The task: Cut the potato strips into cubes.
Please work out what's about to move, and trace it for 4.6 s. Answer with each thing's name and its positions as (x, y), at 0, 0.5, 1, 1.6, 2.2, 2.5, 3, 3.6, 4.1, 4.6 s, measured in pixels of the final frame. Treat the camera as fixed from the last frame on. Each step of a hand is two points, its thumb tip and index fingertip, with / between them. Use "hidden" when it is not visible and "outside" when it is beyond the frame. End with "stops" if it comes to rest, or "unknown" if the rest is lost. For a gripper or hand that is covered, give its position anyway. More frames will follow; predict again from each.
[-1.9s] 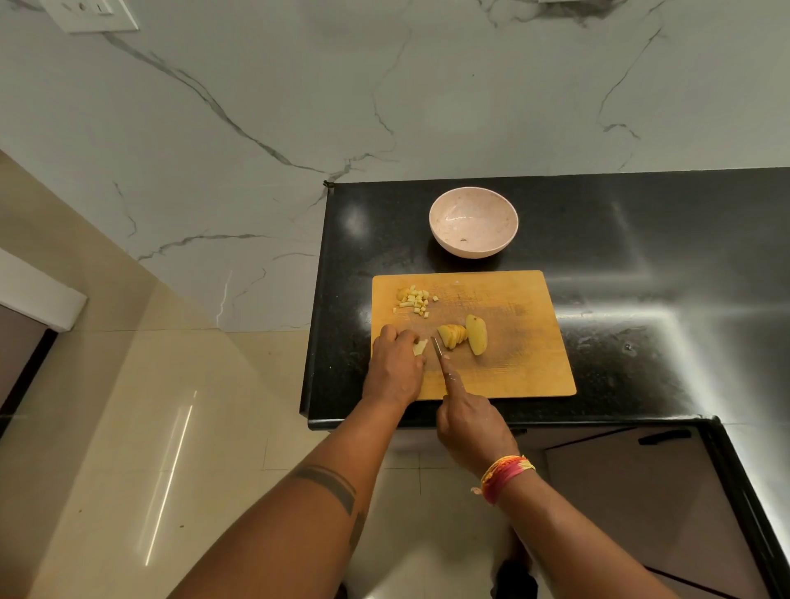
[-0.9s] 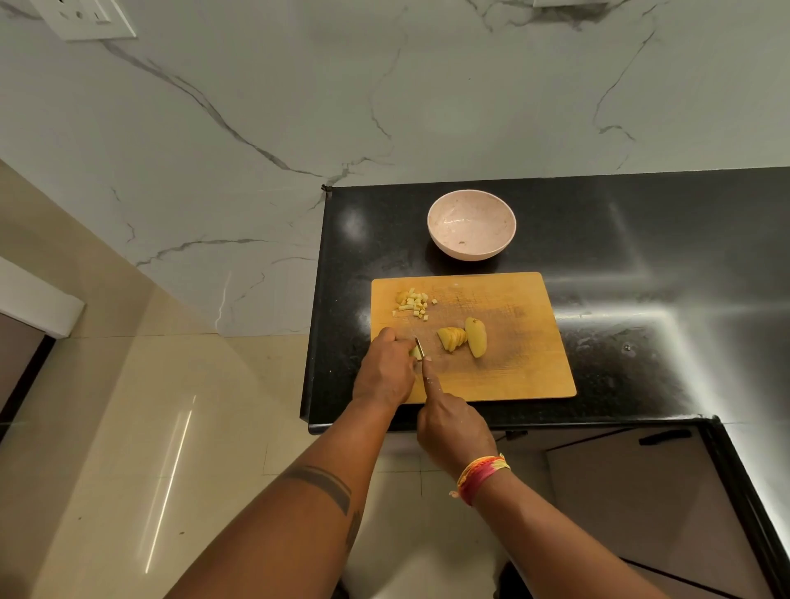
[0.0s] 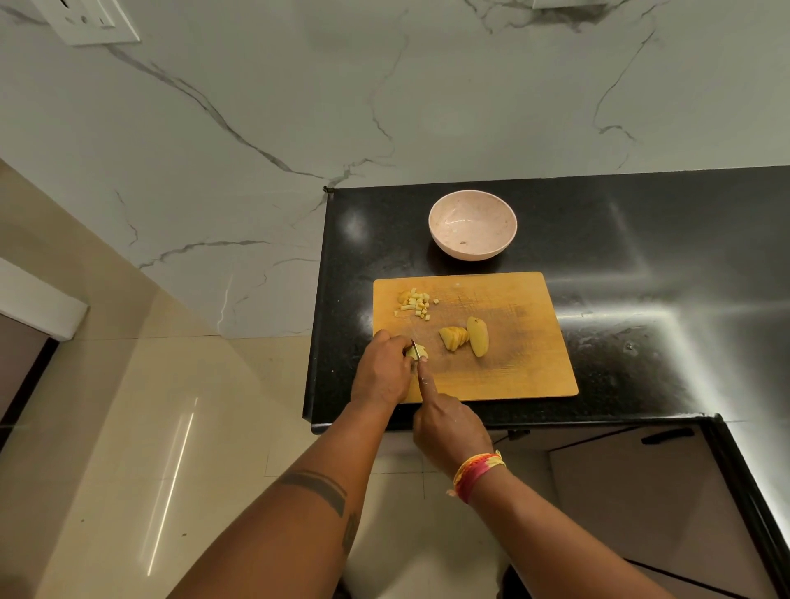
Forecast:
small kitchen knife: (418, 356) (426, 375) (413, 356) (435, 367) (431, 335) (437, 323) (456, 332) (440, 359) (424, 360) (430, 382)
potato slice cut into pieces: (417, 353) (417, 353) (418, 352) (416, 351) (419, 326) (422, 313) hidden hidden hidden hidden
potato slice cut into pieces: (448, 337) (448, 337) (448, 337) (448, 337) (448, 337) (448, 337) (446, 334) (422, 356) stops
left hand: (408, 351)/(406, 335) (410, 351)/(407, 342) (403, 351)/(405, 339) (408, 349)/(405, 335) (416, 326)/(411, 307) (417, 307)/(415, 297) (448, 339)/(448, 320) (421, 361)/(420, 340) (415, 360)/(414, 340) (417, 359)/(413, 342)
right hand: (426, 406)/(427, 354) (439, 437)/(441, 377) (421, 407)/(422, 355) (441, 424)/(448, 367) (428, 387)/(437, 337) (437, 371)/(442, 326) (459, 382)/(466, 333) (447, 413)/(451, 356) (429, 411)/(434, 359) (438, 446)/(447, 386)

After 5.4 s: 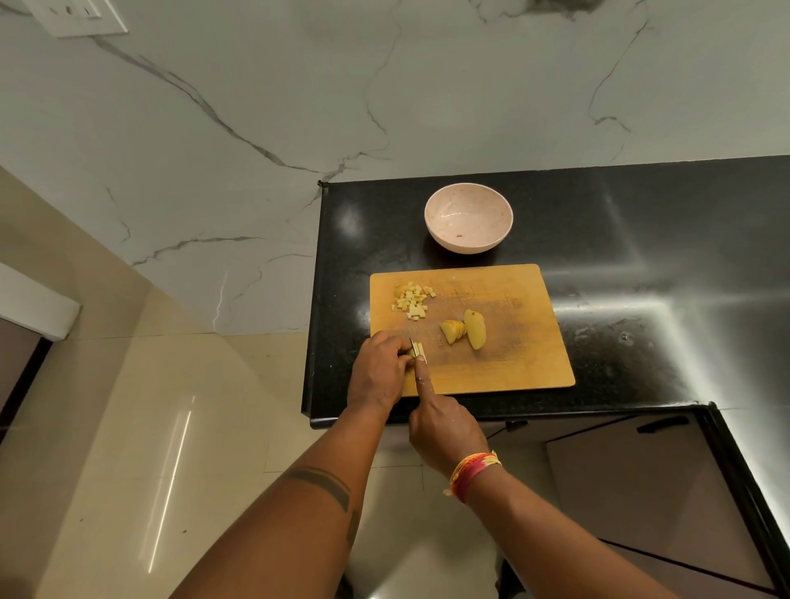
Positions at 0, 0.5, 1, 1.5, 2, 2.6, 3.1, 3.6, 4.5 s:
small kitchen knife: (415, 354) (425, 371) (412, 361) (424, 379) (445, 359) (439, 356) (424, 350) (435, 372) (427, 370)
left hand: (407, 351)/(408, 345) (408, 354)/(407, 344) (405, 351)/(403, 342) (408, 350)/(404, 342) (431, 354)/(412, 335) (417, 349)/(413, 327) (416, 343)/(414, 330) (417, 346)/(412, 329) (412, 349)/(409, 333)
right hand: (421, 406)/(427, 354) (432, 429)/(439, 370) (421, 414)/(425, 360) (435, 438)/(438, 377) (450, 413)/(454, 357) (443, 410)/(449, 354) (429, 401)/(433, 348) (445, 431)/(450, 372) (437, 433)/(442, 372)

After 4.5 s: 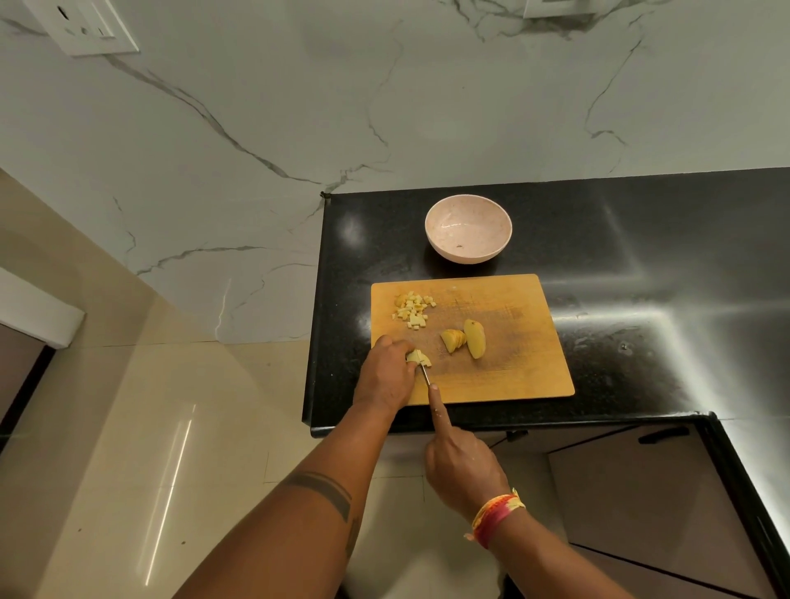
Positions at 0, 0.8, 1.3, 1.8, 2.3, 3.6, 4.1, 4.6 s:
small kitchen knife: (427, 379) (425, 378) (431, 357) (458, 344) (465, 343) (423, 372) stops
potato slice cut into pieces: (418, 358) (419, 358) (419, 348) (412, 327) stops
half-round potato slice: hidden hidden hidden (448, 340) (443, 340) (410, 362) (422, 364) (421, 366)
half-round potato slice: hidden hidden hidden hidden (454, 338) (439, 357) stops
left hand: (412, 358)/(409, 342) (409, 356)/(407, 343) (418, 348)/(411, 328) (445, 338)/(444, 324) (441, 343)/(441, 331) (417, 369)/(409, 346) (424, 369)/(418, 345) (420, 365)/(416, 350)
right hand: (437, 442)/(442, 381) (437, 441)/(441, 382) (426, 409)/(437, 358) (458, 399)/(469, 347) (464, 397)/(472, 346) (433, 421)/(436, 366) (442, 421)/(447, 366) (435, 420)/(439, 365)

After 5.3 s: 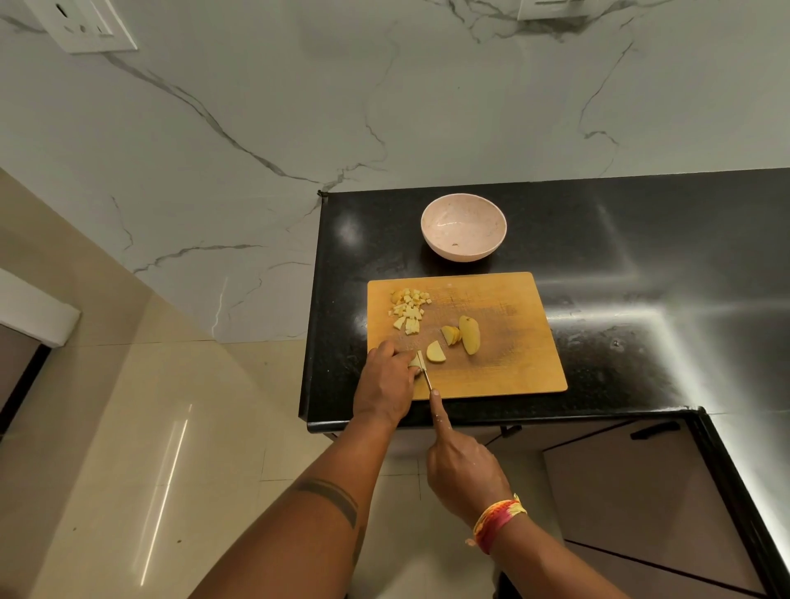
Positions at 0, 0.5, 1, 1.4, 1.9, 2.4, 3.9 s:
small kitchen knife: (430, 384) (417, 364) (425, 386) (415, 367) (421, 387) (444, 368) (416, 359)
right hand: (440, 446)/(445, 385) (423, 417)/(428, 365) (435, 447)/(441, 388) (423, 423)/(428, 369) (431, 446)/(435, 386) (448, 423)/(453, 368) (423, 412)/(426, 358)

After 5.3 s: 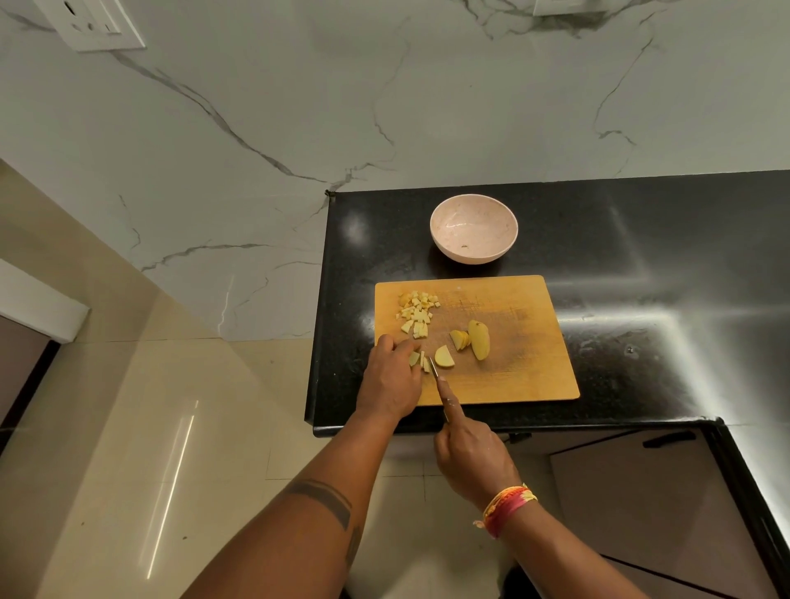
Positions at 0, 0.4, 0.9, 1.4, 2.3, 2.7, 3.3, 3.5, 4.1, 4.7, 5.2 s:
small kitchen knife: (437, 375) (435, 365) (434, 373) (433, 373) (417, 368) (423, 370) (419, 379) (435, 381) (435, 352) (439, 360) (467, 361)
half-round potato slice: (418, 361) (422, 359) (417, 360) (417, 362) (413, 361) (411, 359) (412, 359) (412, 357) (420, 331) (422, 330) hidden
left hand: (421, 361)/(417, 335) (422, 359)/(416, 336) (416, 360)/(411, 332) (412, 359)/(414, 335) (408, 356)/(407, 343) (404, 361)/(403, 341) (404, 354)/(402, 344) (416, 363)/(408, 339) (418, 337)/(416, 324) (417, 336)/(416, 327) (452, 360)/(448, 332)
right hand: (445, 428)/(448, 372) (443, 416)/(444, 361) (445, 421)/(443, 365) (442, 422)/(441, 368) (429, 427)/(432, 370) (429, 425)/(433, 368) (432, 437)/(433, 378) (446, 443)/(450, 382) (442, 410)/(448, 354) (447, 415)/(451, 358) (474, 416)/(479, 359)

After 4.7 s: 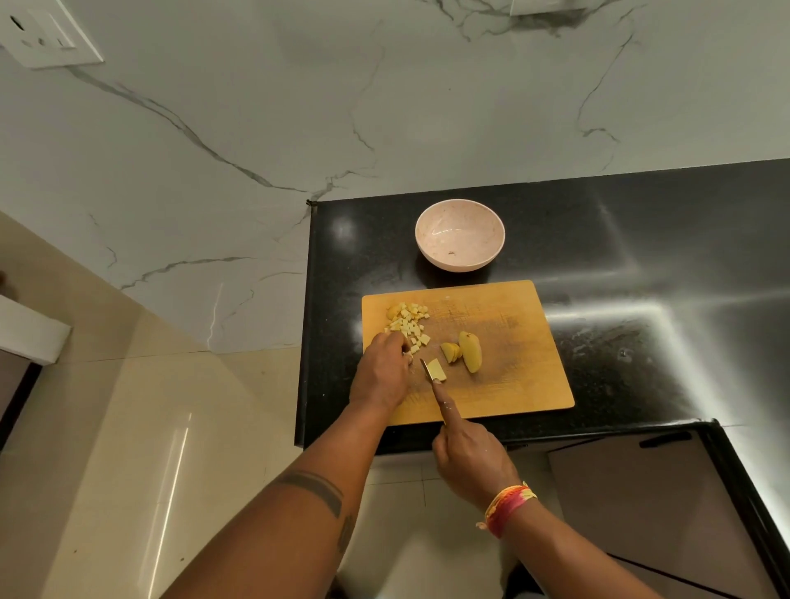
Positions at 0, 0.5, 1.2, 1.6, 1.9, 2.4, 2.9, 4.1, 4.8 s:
small kitchen knife: (430, 377) (459, 377) (435, 381) (431, 375) (440, 399) (438, 392) (427, 376) (425, 382) (426, 390)
left hand: (407, 352)/(406, 342) (444, 375)/(438, 345) (424, 381)/(423, 362) (422, 379)/(423, 359) (424, 380)/(420, 361) (419, 381)/(416, 363) (416, 381)/(418, 365) stops
right hand: (441, 434)/(442, 375) (468, 434)/(470, 375) (442, 436)/(446, 379) (438, 432)/(440, 376) (452, 462)/(455, 400) (446, 452)/(449, 392) (437, 434)/(439, 376) (434, 439)/(436, 384) (436, 447)/(438, 390)

